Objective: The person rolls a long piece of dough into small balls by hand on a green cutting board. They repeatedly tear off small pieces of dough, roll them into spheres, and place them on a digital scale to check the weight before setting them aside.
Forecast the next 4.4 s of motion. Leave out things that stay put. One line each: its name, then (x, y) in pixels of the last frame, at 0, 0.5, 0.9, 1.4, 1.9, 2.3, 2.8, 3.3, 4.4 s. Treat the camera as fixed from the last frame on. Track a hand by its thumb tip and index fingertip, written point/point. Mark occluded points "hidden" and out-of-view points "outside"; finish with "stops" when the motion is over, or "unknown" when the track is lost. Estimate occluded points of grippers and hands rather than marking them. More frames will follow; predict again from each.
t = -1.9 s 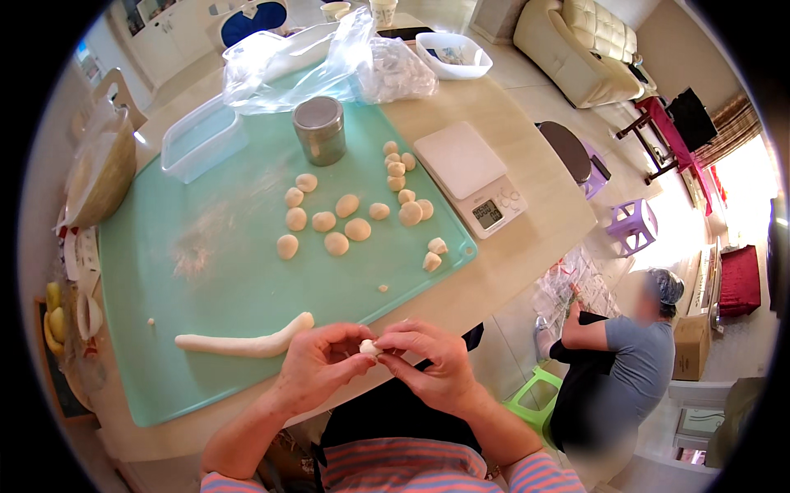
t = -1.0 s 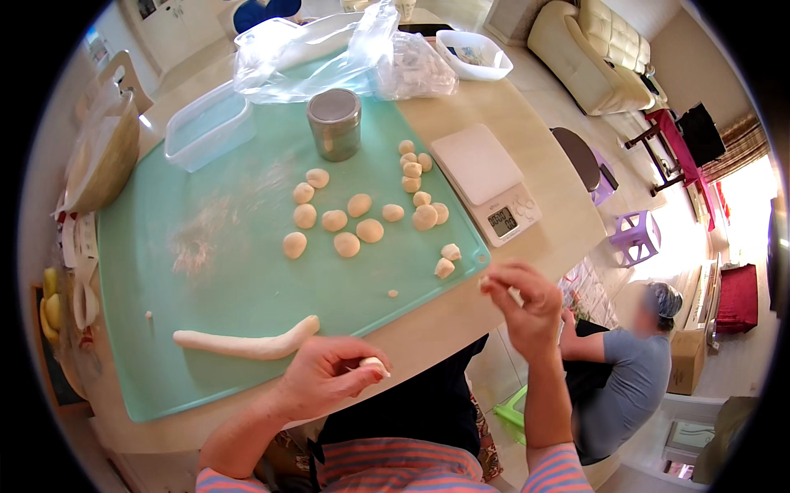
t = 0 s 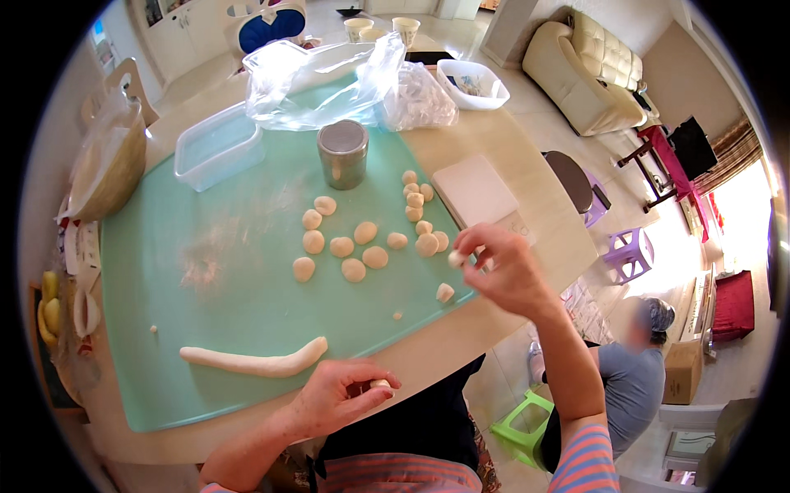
small dough piece: (457, 259) (482, 187) stops
left hand: (387, 390)/(396, 385) (386, 385)/(395, 381) (373, 377)/(392, 371) (379, 379)/(389, 367) (377, 375)/(383, 353) (383, 375)/(395, 379) (378, 387)/(389, 395) (385, 388)/(397, 388) (383, 388)/(393, 391)
right hand: (467, 257)/(467, 250) (497, 182)/(487, 173) (474, 280)/(472, 257) (446, 305)/(445, 282) (397, 387)/(383, 359) (394, 382)/(390, 372) (395, 395)/(397, 390) (457, 303)/(456, 289) (469, 294)/(465, 284)

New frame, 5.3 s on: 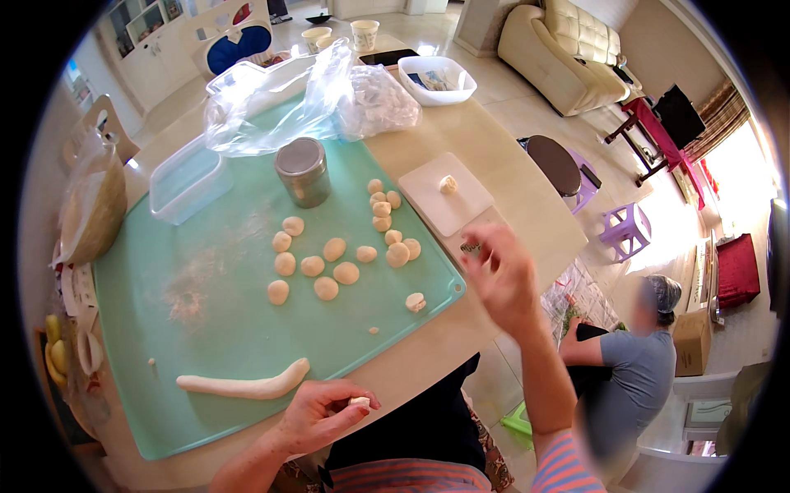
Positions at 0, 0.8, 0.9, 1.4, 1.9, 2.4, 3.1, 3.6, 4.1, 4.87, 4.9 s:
small dough piece: (359, 402) (368, 400) (368, 401) (362, 402) (358, 393) (356, 398) (365, 397) (373, 396) (382, 365) (395, 316) (395, 316)
small dough piece: (416, 302) (416, 302) (416, 302) (446, 227) (447, 189) stops
left hand: (367, 403)/(377, 407) (372, 404)/(382, 403) (372, 405)/(381, 404) (368, 404)/(379, 403) (363, 400)/(376, 388) (357, 397)/(370, 397) (364, 397)/(382, 396) (371, 403)/(377, 386) (300, 377)/(288, 360) (307, 378)/(323, 387) (308, 378)/(323, 388)
right hand: (462, 266)/(462, 235) (403, 285)/(391, 258) (426, 295)/(419, 264) (451, 241)/(450, 228) (458, 298)/(462, 273) (370, 413)/(360, 389) (374, 402)/(367, 385) (378, 401)/(369, 382) (387, 353)/(379, 326) (310, 394)/(296, 375) (310, 394)/(296, 375)

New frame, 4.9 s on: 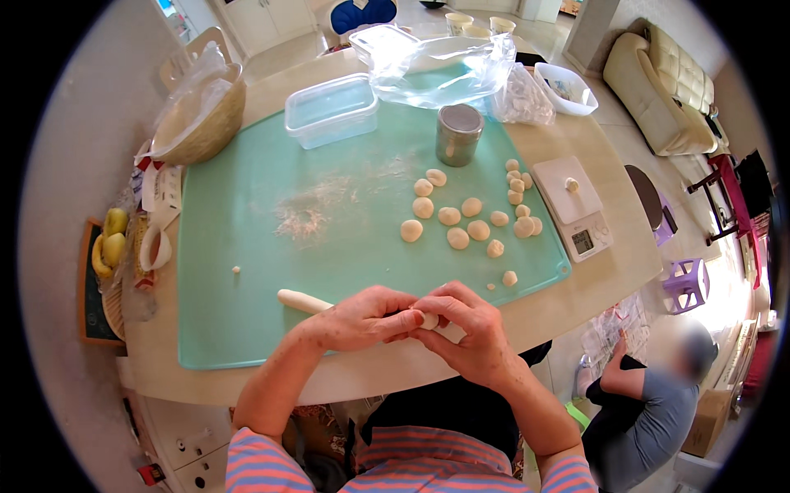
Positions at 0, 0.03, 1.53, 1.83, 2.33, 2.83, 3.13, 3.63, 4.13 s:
long dough rope: (358, 317) (359, 316) (333, 301) (342, 306) (341, 304) (340, 302) (338, 304) (343, 303) (345, 302)
small dough piece: (571, 185) (571, 185) (571, 185) (571, 185) (570, 186) (617, 173) (611, 180) (499, 200) (500, 196)
small dough piece: hidden hidden (524, 243) (584, 187) (582, 185) (580, 184) stops
left hand: (424, 313)/(429, 328) (425, 313)/(428, 329) (380, 288)/(384, 310) (398, 295)/(412, 304) (400, 300)/(410, 304) (396, 297)/(408, 304) (389, 299)/(403, 305) (393, 298)/(409, 306) (391, 262)/(422, 288)
right hand: (420, 330)/(418, 306) (420, 330)/(418, 306) (519, 257)/(520, 242) (590, 192)/(586, 183) (570, 188)/(571, 176) (613, 178)/(614, 165) (604, 186)/(605, 173) (500, 207)/(501, 192) (573, 195)/(574, 178)

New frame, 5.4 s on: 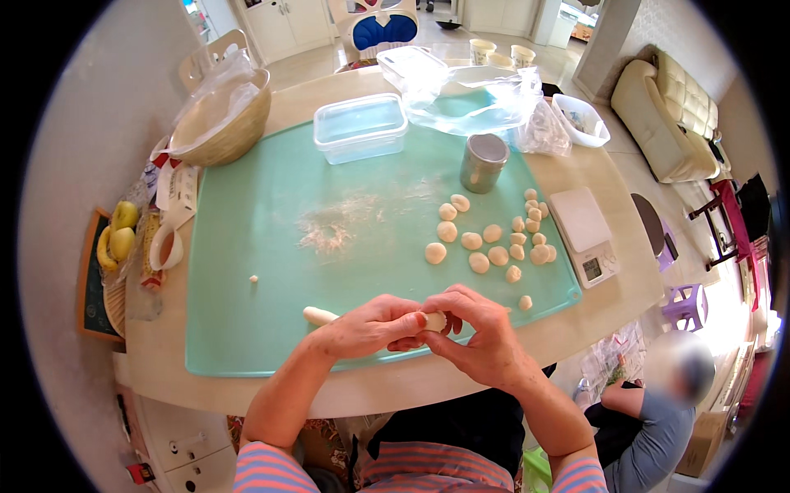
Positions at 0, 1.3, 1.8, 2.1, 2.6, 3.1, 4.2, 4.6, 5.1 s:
long dough rope: (373, 325) (359, 323) (356, 323) (354, 322) (357, 327) (379, 328) stops
small dough piece: hidden (593, 215) (593, 215) (593, 215) (589, 221) (583, 228) (463, 339) (528, 338) (579, 217)
left hand: (428, 313)/(432, 338) (412, 298)/(429, 320) (404, 294)/(421, 317) (405, 293)/(419, 319) (420, 305)/(427, 325) (443, 323)/(455, 294) (449, 340)/(450, 331) (414, 306)/(418, 301) (411, 311)/(419, 305)
right hand: (427, 334)/(424, 310) (600, 215)/(603, 202) (631, 223)/(632, 210) (616, 222)/(619, 207) (584, 227)/(585, 219) (581, 237)/(582, 222) (461, 343)/(462, 330) (536, 328)/(535, 319) (604, 213)/(602, 203)

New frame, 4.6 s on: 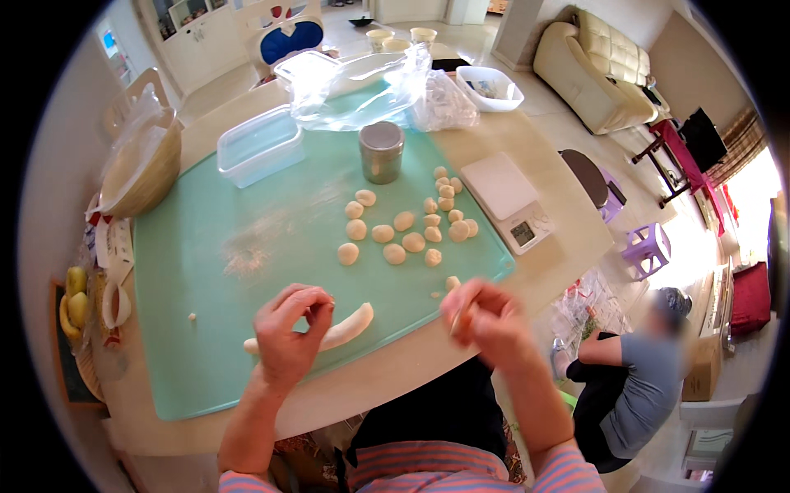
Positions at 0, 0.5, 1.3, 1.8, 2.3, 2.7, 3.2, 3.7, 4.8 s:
small dough piece: (453, 282) (453, 282) (453, 282) (453, 282) (452, 282) (444, 288) (433, 290) hidden (393, 369)
small dough piece: (458, 320) (501, 184) (502, 184) (461, 196) (455, 216) stops
left hand: (335, 312)/(336, 306) (335, 316)/(340, 309) (334, 317)/(334, 304) (333, 310)/(338, 303) (348, 315)/(349, 308) (364, 323)/(365, 315) (375, 325)/(375, 317) (274, 308)/(269, 305) (392, 370)/(381, 359)
right hand: (465, 308)/(461, 300) (527, 174)/(523, 165) (512, 183)/(511, 172) (481, 190)/(475, 175) (462, 288)/(458, 270) (451, 298)/(448, 283) (439, 295)/(437, 285) (432, 296)/(427, 287) (403, 365)/(392, 359)

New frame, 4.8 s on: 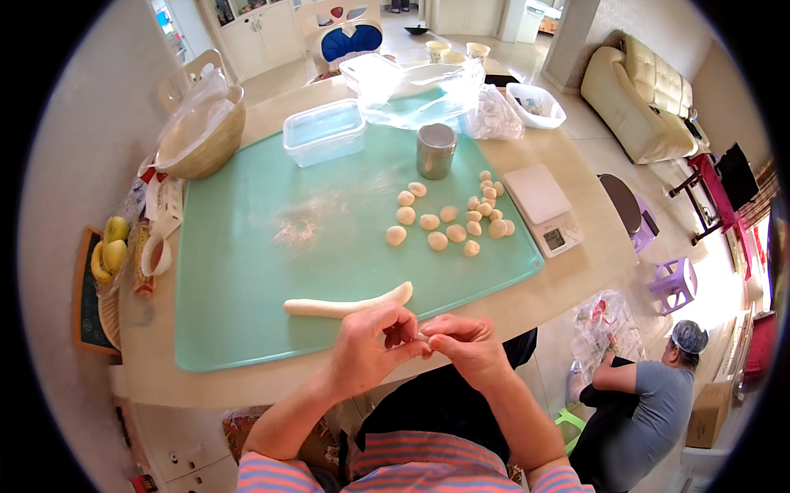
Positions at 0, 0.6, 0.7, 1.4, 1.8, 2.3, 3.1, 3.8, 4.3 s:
small dough piece: (423, 338) (442, 310) (445, 306) (463, 278) stops
small dough piece: hidden hidden hidden hidden hidden (412, 309) (535, 187) stops
left hand: (421, 343)/(412, 330) (400, 300)/(397, 293) (399, 297)/(400, 296) (404, 294)/(417, 316) (400, 293)/(404, 319) (393, 294)/(394, 317) (367, 265)/(398, 280) (376, 273)/(399, 276) (400, 302)/(412, 321)
right hand: (431, 339)/(422, 332) (424, 306)/(419, 266) (407, 309)/(400, 278) (404, 315)/(398, 292) (403, 316)/(400, 292) (403, 314)/(401, 299) (548, 211)/(551, 189) (379, 323)/(379, 293) (397, 320)/(394, 296)

